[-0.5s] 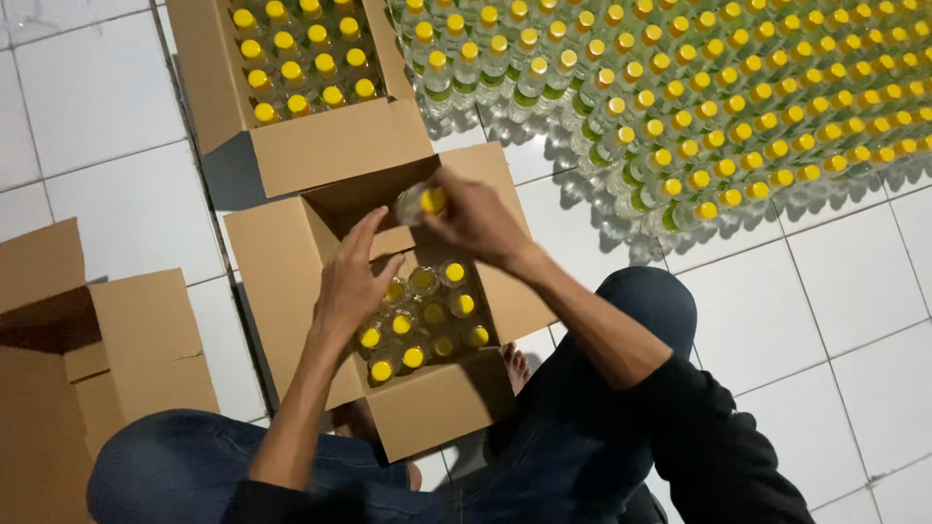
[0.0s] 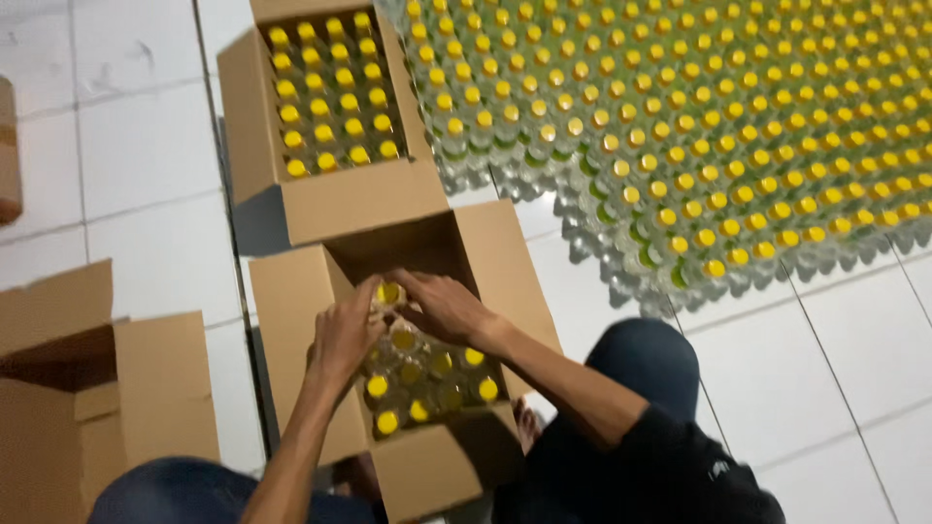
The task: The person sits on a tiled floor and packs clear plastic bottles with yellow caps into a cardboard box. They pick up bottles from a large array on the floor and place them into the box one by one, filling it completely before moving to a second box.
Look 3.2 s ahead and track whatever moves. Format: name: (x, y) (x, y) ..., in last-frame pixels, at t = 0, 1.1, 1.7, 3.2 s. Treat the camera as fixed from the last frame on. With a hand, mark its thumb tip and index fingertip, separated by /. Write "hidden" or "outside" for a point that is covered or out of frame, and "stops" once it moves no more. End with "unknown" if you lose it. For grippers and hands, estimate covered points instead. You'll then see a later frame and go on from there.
clear bottle with yellow cap: (387, 298) (369, 328) hidden hidden
clear bottle with yellow cap: (666, 252) (666, 252) (682, 257) (446, 301)
left hand: (378, 322)/(380, 277) (358, 335)/(364, 303) (394, 316)/(413, 297) (408, 324)/(428, 261)
right hand: (400, 309)/(391, 281) (482, 255)/(478, 244) (666, 244)/(685, 226) (432, 311)/(434, 282)

